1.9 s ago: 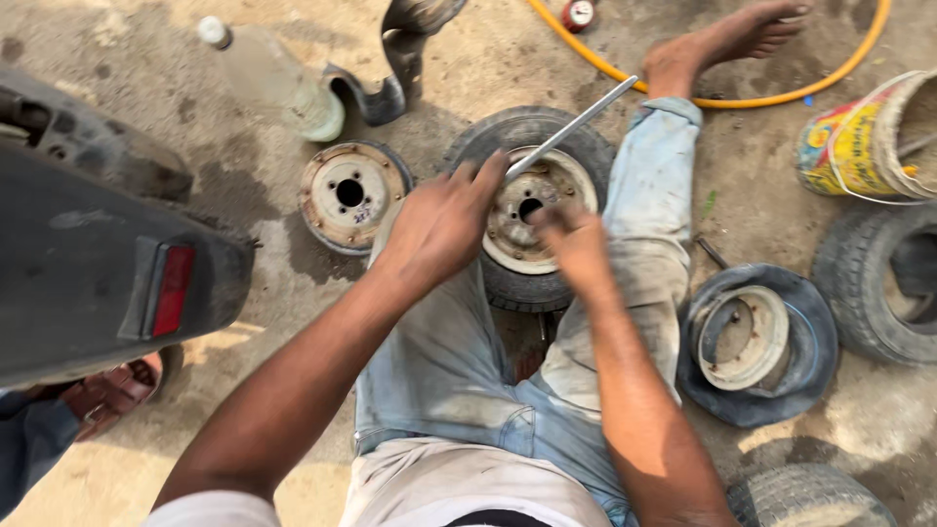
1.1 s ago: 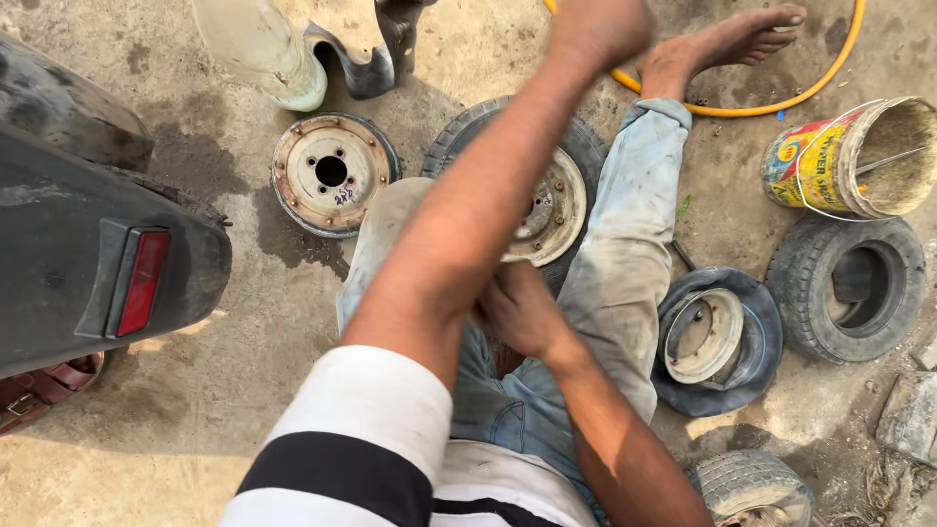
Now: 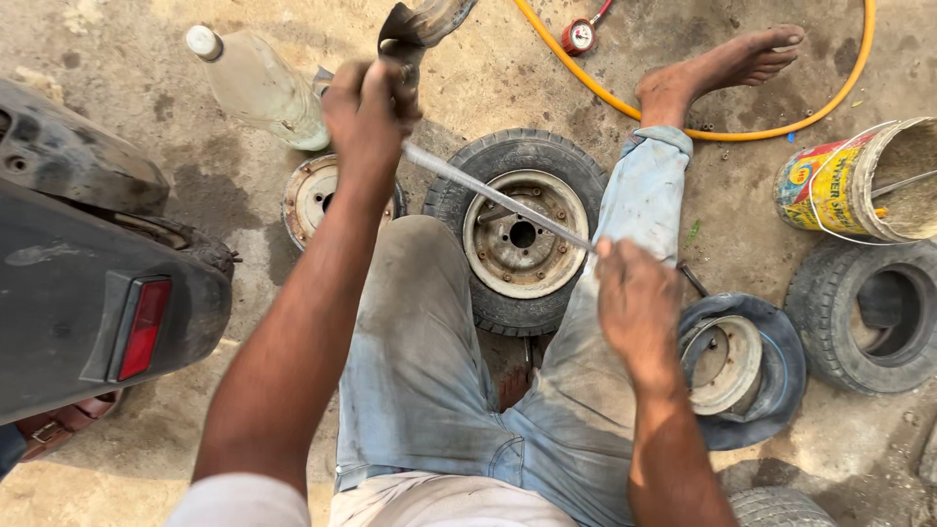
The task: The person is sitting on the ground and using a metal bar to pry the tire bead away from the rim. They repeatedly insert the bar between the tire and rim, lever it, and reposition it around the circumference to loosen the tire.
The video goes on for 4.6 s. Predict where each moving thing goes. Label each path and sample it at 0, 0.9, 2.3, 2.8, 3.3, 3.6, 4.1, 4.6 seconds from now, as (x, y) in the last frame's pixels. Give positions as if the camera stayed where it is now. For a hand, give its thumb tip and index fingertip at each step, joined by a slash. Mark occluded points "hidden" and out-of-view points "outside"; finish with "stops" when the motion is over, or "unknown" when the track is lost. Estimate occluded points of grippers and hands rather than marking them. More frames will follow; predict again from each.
metal T-handle wrench: (501, 199) (527, 167) (502, 153) (518, 144) (523, 147) (537, 175) (537, 183) (538, 192)
left hand: (381, 73)/(402, 83) (605, 40)/(596, 39) (401, 72)/(400, 85) unknown
right hand: (604, 241)/(607, 272) (485, 235)/(479, 253) (545, 158)/(588, 164) (565, 179)/(610, 184) (573, 250)/(596, 244) (519, 293)/(540, 293) (488, 254)/(470, 263) (554, 189)/(567, 146)

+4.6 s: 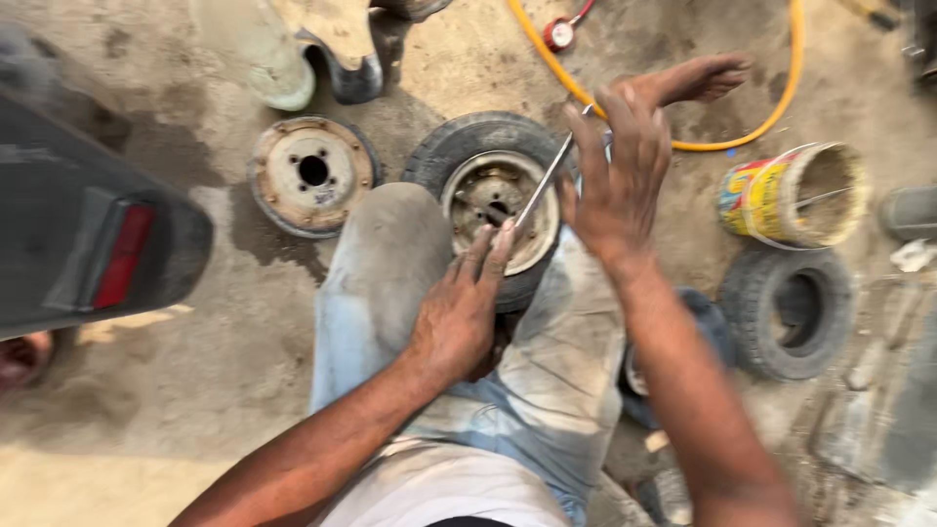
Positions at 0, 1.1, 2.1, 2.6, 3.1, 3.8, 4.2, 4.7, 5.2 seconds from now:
metal T-handle wrench: (546, 180) (489, 159) (504, 134) (524, 122) (529, 149) (550, 155) (495, 172) (507, 175) (509, 141)
left hand: (489, 308)/(503, 223) (385, 24)/(382, 30) outside unknown
right hand: (560, 179)/(580, 137) (535, 190)/(585, 207) (541, 219)/(537, 233) (506, 241)/(531, 246) (500, 246)/(523, 255) (548, 193)/(566, 178) (525, 211)/(562, 206) (558, 214)/(541, 207) (543, 190)/(542, 192)

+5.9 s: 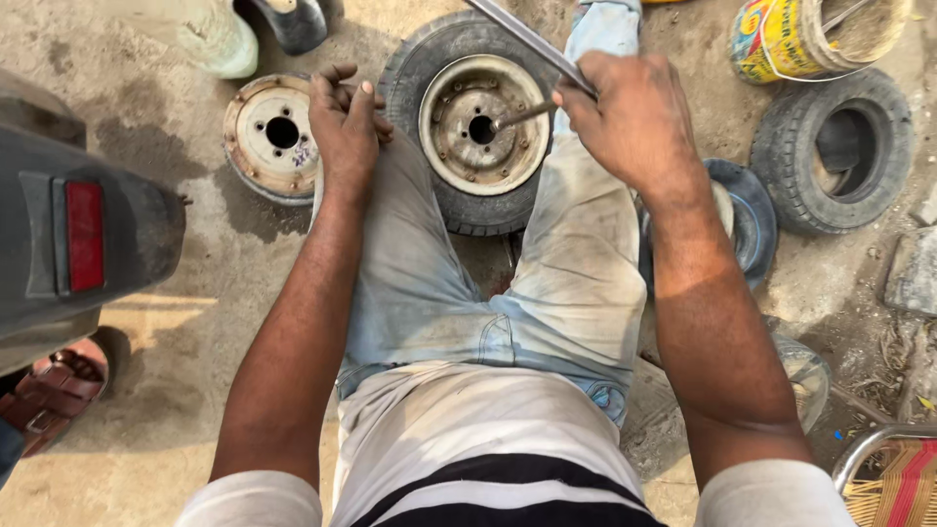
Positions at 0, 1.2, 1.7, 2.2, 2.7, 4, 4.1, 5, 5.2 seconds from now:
metal T-handle wrench: (545, 53) (590, 92) (611, 102) (632, 113) (609, 78) (561, 221) (557, 231) (564, 110) (572, 113)
left hand: (364, 79)/(350, 65) outside outside (554, 216)/(584, 145) (495, 31)/(495, 16) (691, 2)/outside (688, 47)/outside (480, 45)/(496, 72) (493, 39)/(511, 57)
right hand: (562, 92)/(575, 94) (611, 143)/(607, 106) (577, 130)/(595, 112) (713, 12)/outside (719, 26)/(722, 58) (572, 174)/(540, 184) (597, 185)/(556, 189) (584, 127)/(657, 115) (606, 120)/(668, 123)

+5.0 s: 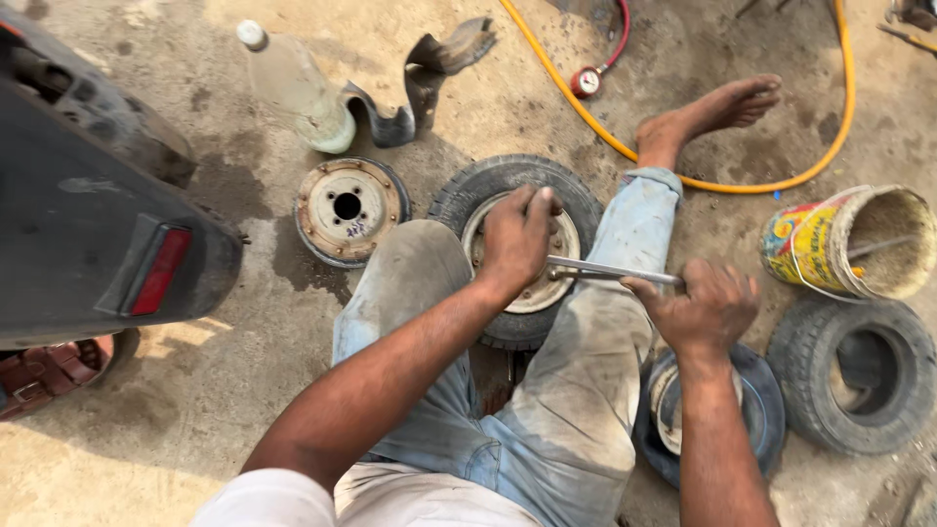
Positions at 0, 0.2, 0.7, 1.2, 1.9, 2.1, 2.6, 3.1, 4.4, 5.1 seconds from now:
metal T-handle wrench: (603, 269) (610, 273) (601, 251) (601, 262) (605, 312) (662, 277) (614, 276) (626, 276) (647, 282) (664, 286)
left hand: (545, 201)/(553, 222) (558, 198)/(569, 213) (563, 137)/(562, 157) (589, 141)/(582, 140) (714, 236)/(731, 186) (611, 341)/(649, 309) (582, 347)/(589, 324) (551, 191)/(549, 179) (730, 162)/(742, 135) (609, 358)/(627, 292)
right hand: (618, 287)/(687, 298) (640, 288)/(697, 307) (633, 298)/(664, 317) (643, 325)/(621, 333) (628, 320)/(583, 313) (720, 347)/(717, 332) (621, 267)/(656, 233) (642, 287)/(706, 299) (597, 349)/(590, 368) (675, 344)/(723, 316)

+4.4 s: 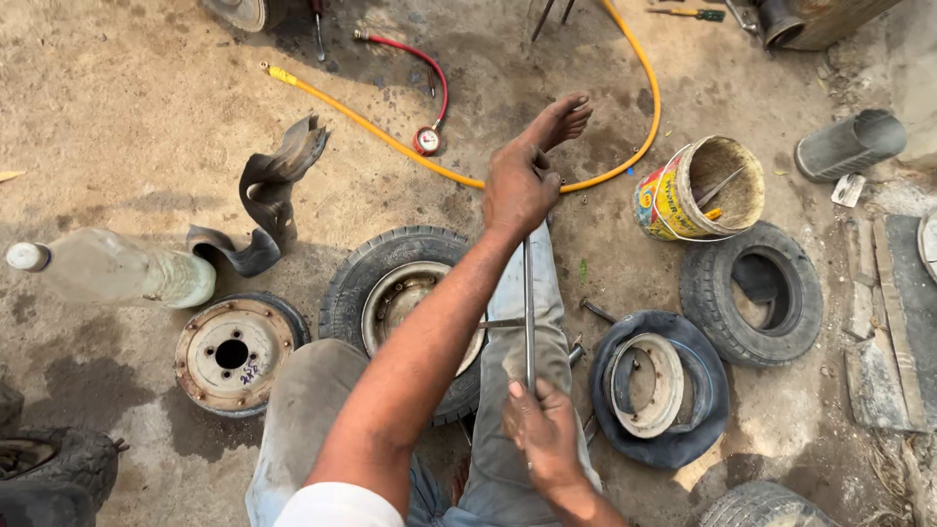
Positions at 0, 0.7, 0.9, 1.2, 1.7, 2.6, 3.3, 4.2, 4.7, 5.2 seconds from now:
metal T-handle wrench: (529, 310) (540, 312) (521, 341) (508, 350) (508, 325) (515, 300) (438, 349) (452, 369) (397, 360) (432, 342)
left hand: (548, 175)/(548, 148) (526, 397)/(510, 334) (498, 436)/(488, 368) (507, 429)/(466, 380) (416, 322)/(398, 290) (321, 327)/(324, 316) (330, 330)/(333, 319) (413, 330)/(382, 345) (314, 247)/(311, 273) (454, 243)/(437, 244)
right hand: (514, 391)/(516, 412) (565, 372)/(597, 322) (517, 381)/(515, 312) (510, 357)/(530, 295) (500, 338)/(566, 315) (529, 302)/(541, 310) (449, 336)/(475, 350) (490, 398)/(538, 404) (472, 407)/(511, 423) (431, 429)/(443, 467)

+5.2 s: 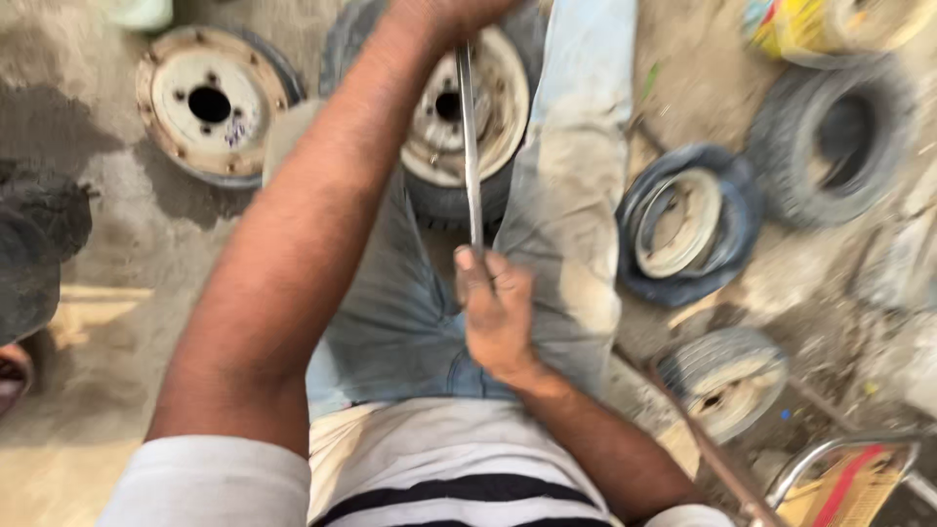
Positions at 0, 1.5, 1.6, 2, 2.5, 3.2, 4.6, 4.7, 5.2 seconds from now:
metal T-handle wrench: (470, 154) outside (560, 3) (530, 11) outside outside (522, 66) (520, 44) outside
left hand: (519, 15)/(493, 12) (429, 40)/(420, 47) (446, 17)/(441, 0) outside (589, 36)/outside outside (462, 142)/(438, 103) (374, 35)/(406, 35) outside
right hand: (461, 257)/(466, 296) (588, 45)/(611, 71) (577, 52)/(596, 76) (566, 101)/(585, 141) (629, 101)/(605, 115) outside (540, 62)/outside (534, 49)/outside (561, 69)/(568, 110)

